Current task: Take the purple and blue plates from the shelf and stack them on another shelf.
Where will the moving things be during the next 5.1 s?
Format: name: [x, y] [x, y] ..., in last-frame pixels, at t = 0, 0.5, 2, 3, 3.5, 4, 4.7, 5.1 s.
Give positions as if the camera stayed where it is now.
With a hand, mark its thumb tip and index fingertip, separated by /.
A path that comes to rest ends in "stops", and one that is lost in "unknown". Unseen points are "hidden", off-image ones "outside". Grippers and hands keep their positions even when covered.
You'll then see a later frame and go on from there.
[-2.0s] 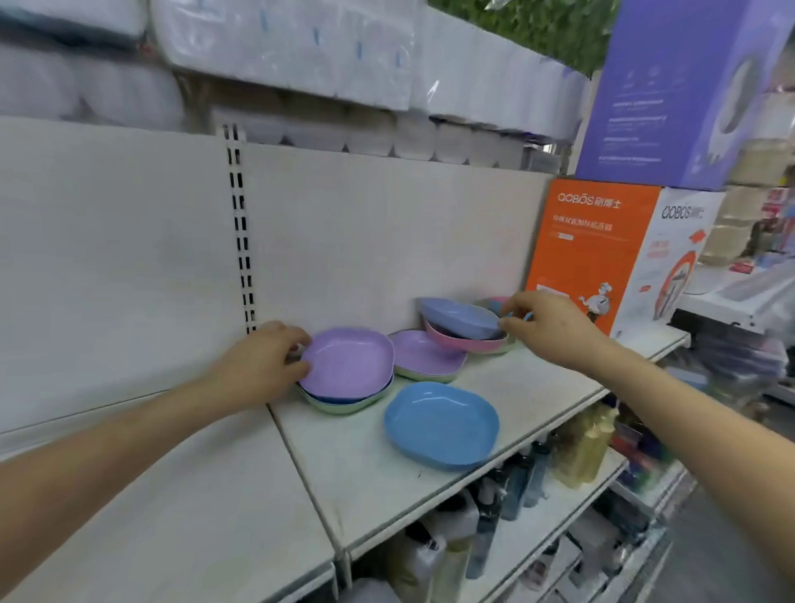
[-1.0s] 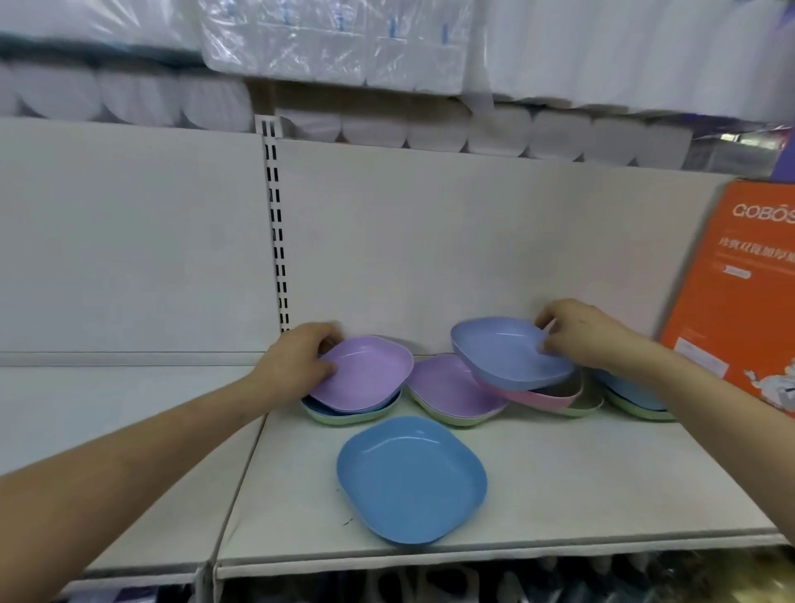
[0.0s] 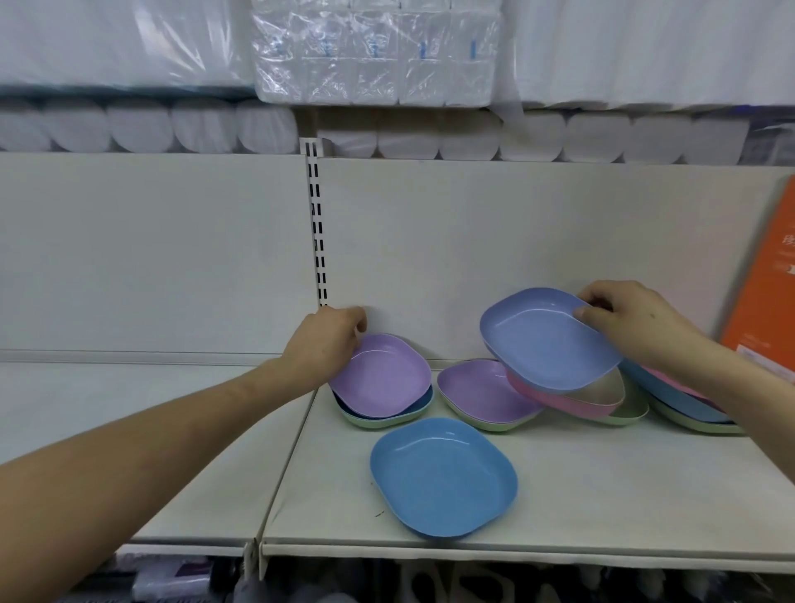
small purple plate: [381, 375] [384, 382] outside outside outside outside outside outside
periwinkle blue plate: [550, 338] [546, 342] outside outside outside outside outside outside
left hand: [345, 336]/[356, 335] [367, 351]/[364, 345] outside outside outside outside outside outside
right hand: [580, 307]/[577, 321] [577, 313]/[572, 325] outside outside outside outside outside outside

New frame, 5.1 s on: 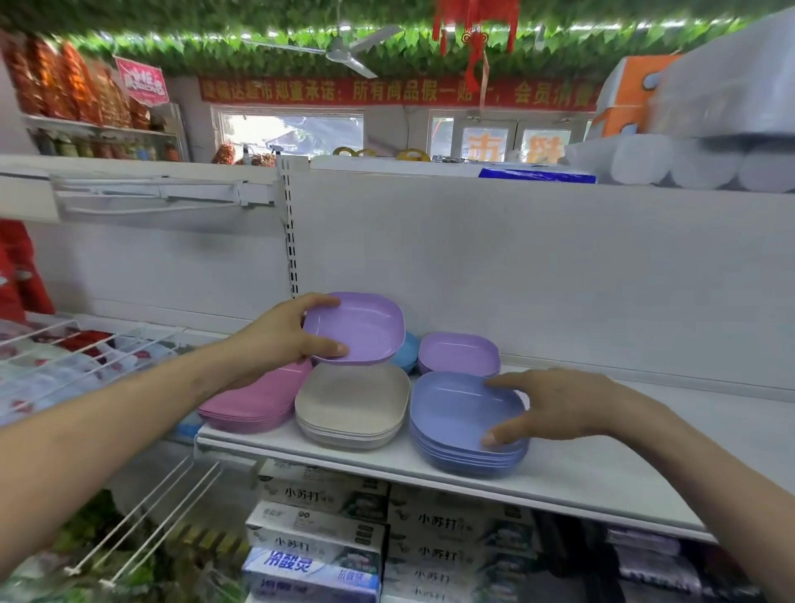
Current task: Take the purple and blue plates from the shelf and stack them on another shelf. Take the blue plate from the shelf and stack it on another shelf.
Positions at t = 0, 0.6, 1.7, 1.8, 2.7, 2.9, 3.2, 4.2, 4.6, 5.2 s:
small purple plate: [355, 327] [449, 335] [464, 360] stops
left hand: [344, 351]/[341, 304] [439, 340]/[437, 307] [524, 331]/[518, 323] [586, 342]/[579, 337] outside outside outside outside outside outside
right hand: [481, 434]/[483, 374] [533, 328]/[537, 340] [646, 349]/[646, 370] [728, 367]/[729, 393] outside outside outside outside outside outside

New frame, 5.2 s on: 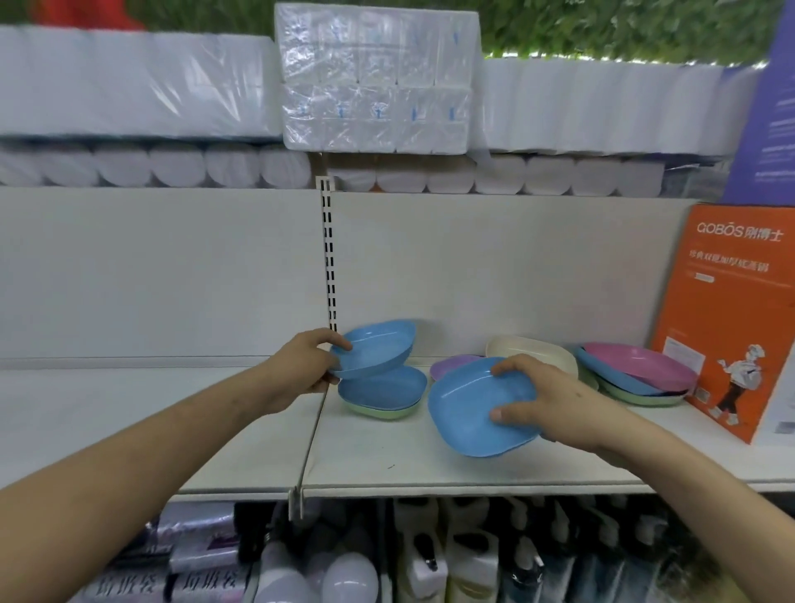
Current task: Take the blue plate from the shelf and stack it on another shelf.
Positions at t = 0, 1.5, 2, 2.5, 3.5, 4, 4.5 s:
sky blue plate: [483, 407] outside outside outside outside outside outside
sky blue plate: [373, 348] outside hidden outside outside outside outside
left hand: [327, 365]/[350, 352] outside unknown
right hand: [492, 409]/[491, 371] outside outside outside outside outside outside

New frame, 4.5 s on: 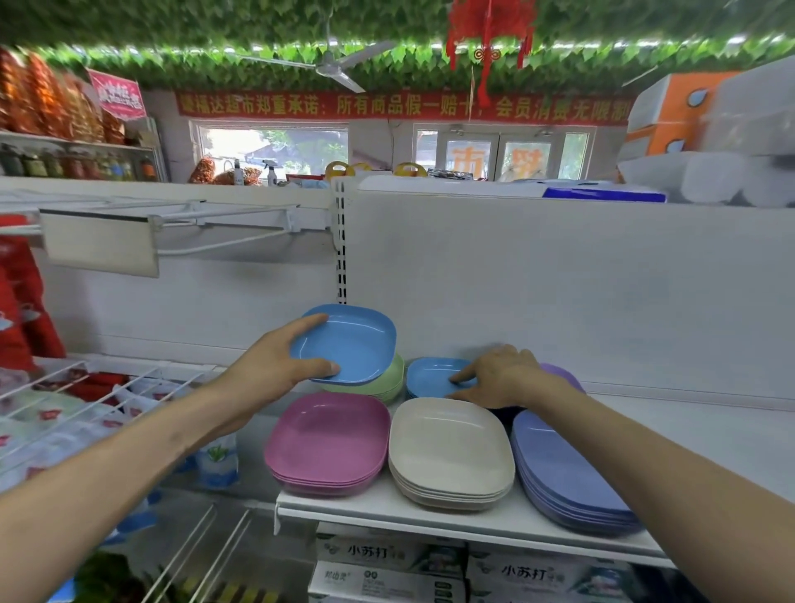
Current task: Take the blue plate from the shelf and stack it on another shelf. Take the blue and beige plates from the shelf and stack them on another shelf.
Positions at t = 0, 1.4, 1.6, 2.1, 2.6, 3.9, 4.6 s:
sky blue plate: [344, 343] [455, 379] stops
left hand: [337, 364]/[329, 314] [453, 398]/[435, 371] [453, 385]/[438, 351] [608, 402]/[609, 366] outside outside outside
right hand: [441, 394]/[450, 377] [560, 369]/[557, 351] [574, 380]/[573, 365] [671, 436]/[667, 433] outside outside outside

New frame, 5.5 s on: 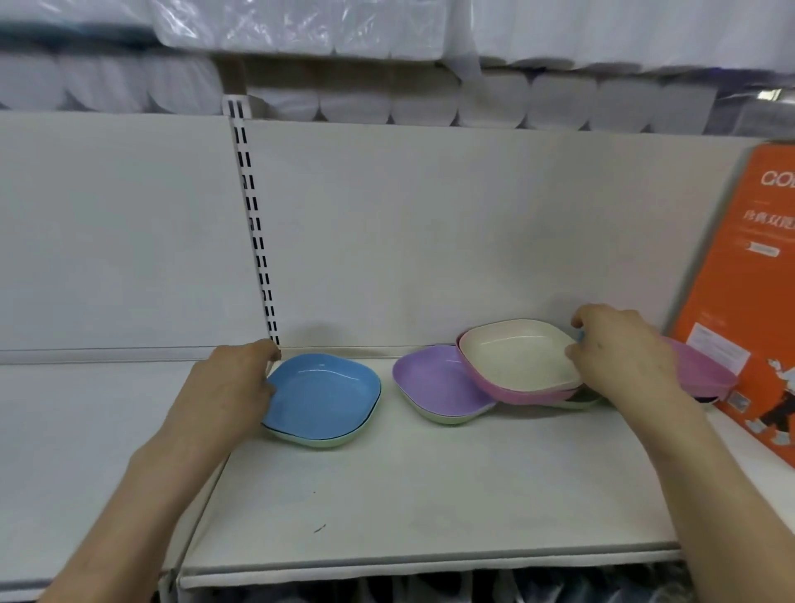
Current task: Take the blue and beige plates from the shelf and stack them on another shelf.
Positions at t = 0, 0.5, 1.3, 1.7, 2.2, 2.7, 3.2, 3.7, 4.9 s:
sky blue plate: [320, 397] [302, 363] outside hidden hidden hidden hidden outside outside
beige plate: [520, 354] [537, 323] [80, 506] outside hidden hidden hidden outside outside
left hand: [261, 379]/[275, 354] [222, 376]/[247, 353] outside unknown
right hand: [594, 351]/[586, 335] [606, 318]/[570, 304] [102, 574]/[142, 426] unknown

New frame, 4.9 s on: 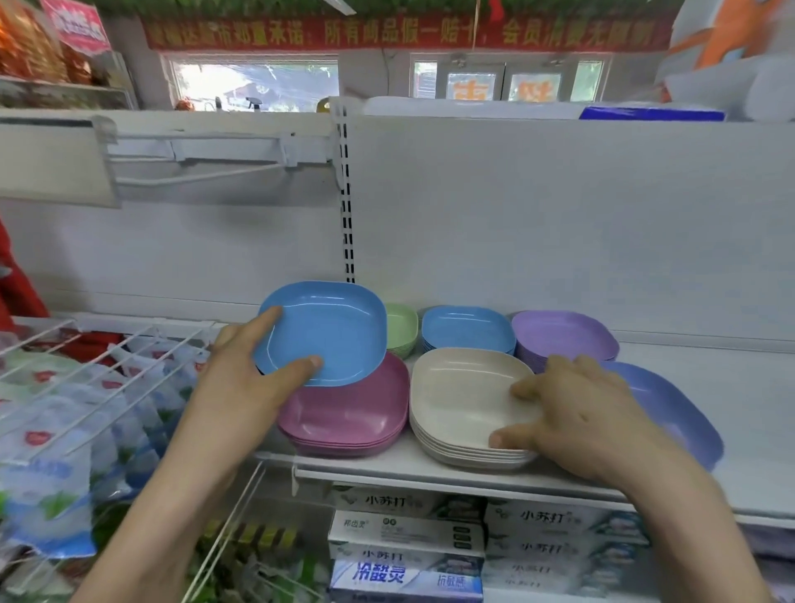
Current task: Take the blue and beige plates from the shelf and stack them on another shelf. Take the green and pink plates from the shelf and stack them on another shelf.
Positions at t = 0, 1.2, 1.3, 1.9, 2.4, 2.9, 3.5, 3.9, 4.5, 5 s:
sky blue plate: [322, 333] [472, 327] [472, 327] [493, 328] hidden hidden hidden hidden hidden hidden
left hand: [312, 350]/[278, 299] [461, 345]/[442, 310] [463, 343]/[443, 309] [673, 353]/[669, 328] outside outside outside outside outside outside
right hand: [482, 436]/[507, 404] [587, 306]/[583, 294] [592, 309]/[587, 296] outside outside unknown

